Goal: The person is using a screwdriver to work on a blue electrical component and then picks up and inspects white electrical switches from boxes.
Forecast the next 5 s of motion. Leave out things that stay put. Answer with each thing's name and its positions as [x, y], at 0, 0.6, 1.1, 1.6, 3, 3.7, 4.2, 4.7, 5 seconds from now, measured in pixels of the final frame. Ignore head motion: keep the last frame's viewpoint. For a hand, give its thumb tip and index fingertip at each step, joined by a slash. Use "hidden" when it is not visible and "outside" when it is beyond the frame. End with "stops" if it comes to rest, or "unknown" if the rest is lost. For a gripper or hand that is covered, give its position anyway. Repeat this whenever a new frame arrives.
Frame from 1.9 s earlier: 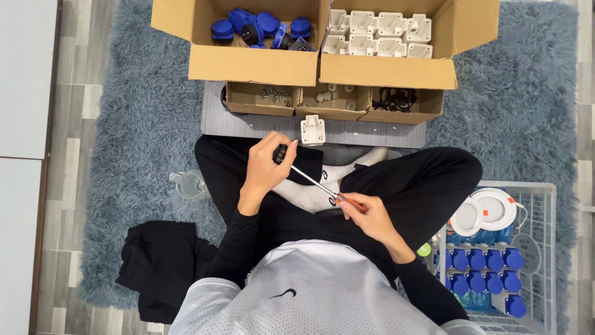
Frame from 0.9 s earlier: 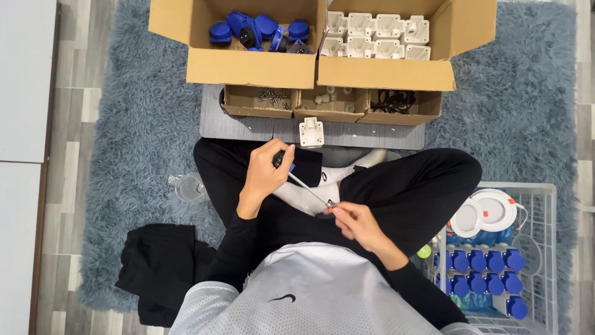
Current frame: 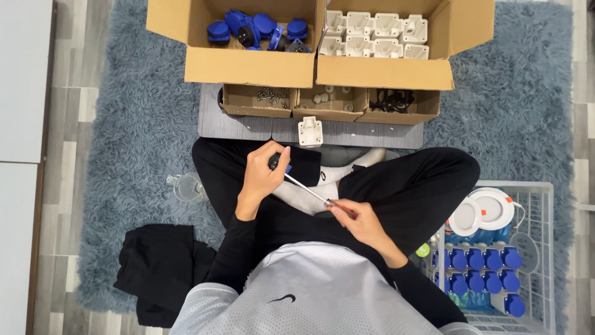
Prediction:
orange-handled screwdriver: [323, 199] [312, 210] [305, 235] [317, 239] stops
blue and black socket: [278, 162] [262, 154] [290, 164] [319, 183] [325, 199] [325, 191] [325, 178] [328, 183] [330, 182]
left hand: [289, 148]/[289, 160] [279, 146]/[273, 146] [311, 170]/[302, 150] [318, 170]/[333, 171] [322, 176]/[333, 197] [324, 178]/[339, 183] [328, 187]/[327, 165] [332, 198]/[333, 171] [325, 189]/[330, 169]
right hand: [333, 209]/[327, 204] [326, 221]/[323, 213] [321, 236]/[321, 234] [319, 205]/[333, 168] [323, 216]/[330, 186] [318, 200]/[330, 176] [323, 197]/[339, 168] [329, 191]/[335, 169] [329, 191]/[332, 174]

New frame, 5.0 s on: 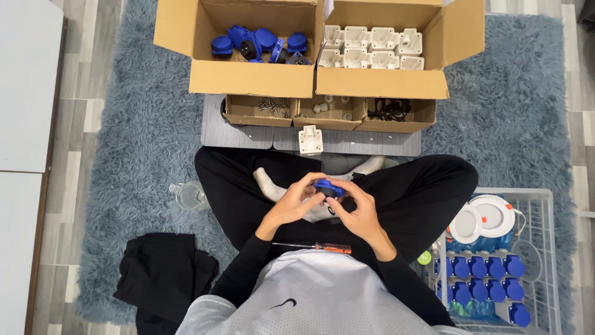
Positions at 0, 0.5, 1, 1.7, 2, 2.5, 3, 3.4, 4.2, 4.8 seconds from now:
right hand: [326, 199]/[329, 182] [328, 199]/[334, 175] [331, 198]/[335, 174] [334, 193]/[336, 172] [332, 195]/[334, 176] [337, 191]/[337, 171] [331, 196]/[333, 176] [333, 194]/[334, 176] [332, 194]/[333, 175] [337, 191]/[333, 174]

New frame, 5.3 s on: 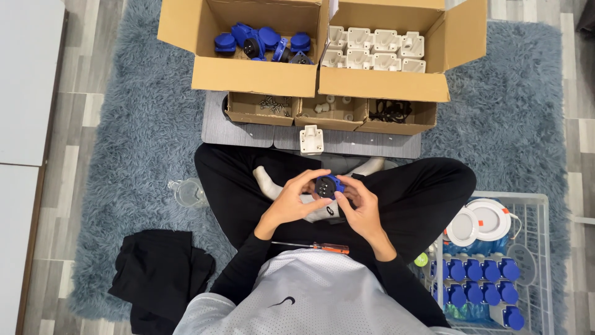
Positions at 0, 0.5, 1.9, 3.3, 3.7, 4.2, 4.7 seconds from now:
blue and black socket: [327, 186] [330, 187] hidden [305, 26] stops
white plastic socket housing: [311, 140] [311, 140] [311, 140] [320, 144] [326, 146] [325, 150] [321, 151]
left hand: [330, 203]/[330, 172] [331, 199]/[334, 180] [276, 93]/[268, 80] [330, 161]/[310, 136] [333, 161]/[324, 134] [332, 164]/[322, 140] [326, 166]/[321, 141]
right hand: [335, 195]/[338, 177] [344, 189]/[339, 173] [346, 172]/[350, 159] [343, 144]/[344, 144] [344, 146]/[345, 144] [340, 149]/[339, 146] [328, 148]/[325, 141]

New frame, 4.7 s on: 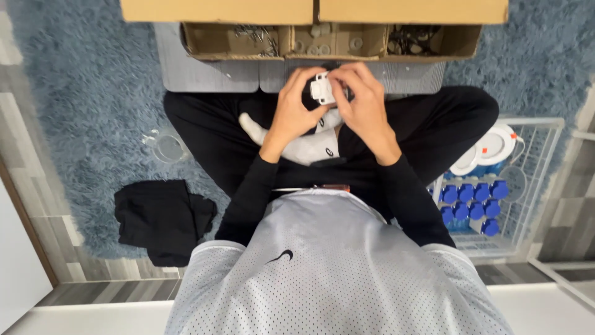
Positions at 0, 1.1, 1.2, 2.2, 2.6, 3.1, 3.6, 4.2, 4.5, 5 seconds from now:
right hand: [334, 84]/[330, 76] [331, 82]/[326, 80] [333, 82]/[326, 79] [331, 82]/[324, 81] [330, 82]/[324, 80] [332, 83]/[325, 81] [333, 83]/[326, 81] [334, 83]/[328, 83] [335, 83]/[327, 80] [345, 96]/[341, 94]

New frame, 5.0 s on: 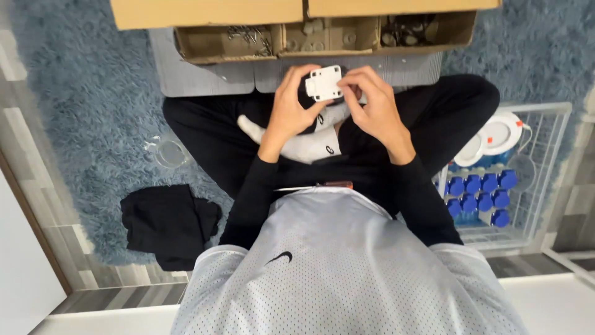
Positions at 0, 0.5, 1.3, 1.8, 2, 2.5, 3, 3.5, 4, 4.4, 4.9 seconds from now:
right hand: [343, 87]/[339, 85] [339, 90]/[332, 90] [337, 96]/[331, 98] outside [479, 334]/[445, 326] [482, 308]/[450, 315] [439, 303]/[433, 294] [437, 307]/[427, 310] [440, 314]/[422, 304] [481, 284]/[432, 286] [334, 91]/[330, 90]

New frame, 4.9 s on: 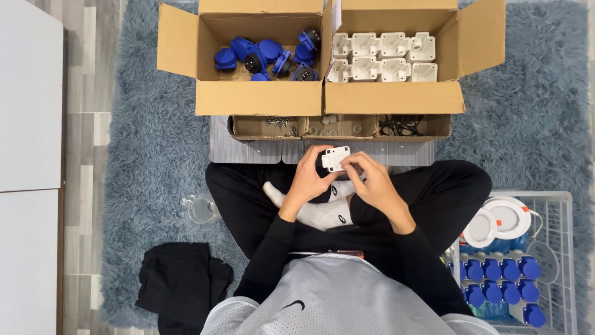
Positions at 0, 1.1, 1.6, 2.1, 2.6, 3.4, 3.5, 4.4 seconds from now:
left hand: [342, 174]/[332, 148] [338, 178]/[330, 146] [339, 176]/[330, 150] [339, 168]/[330, 142] [343, 171]/[331, 148] [345, 178]/[333, 154] [346, 179]/[332, 157] [349, 176]/[346, 147]
right hand: [346, 165]/[343, 164] [356, 160]/[354, 157] [357, 160]/[356, 156] [356, 155]/[355, 152] [355, 153]/[353, 151] [348, 153]/[345, 150] [347, 154]/[344, 150] [347, 157]/[343, 154]

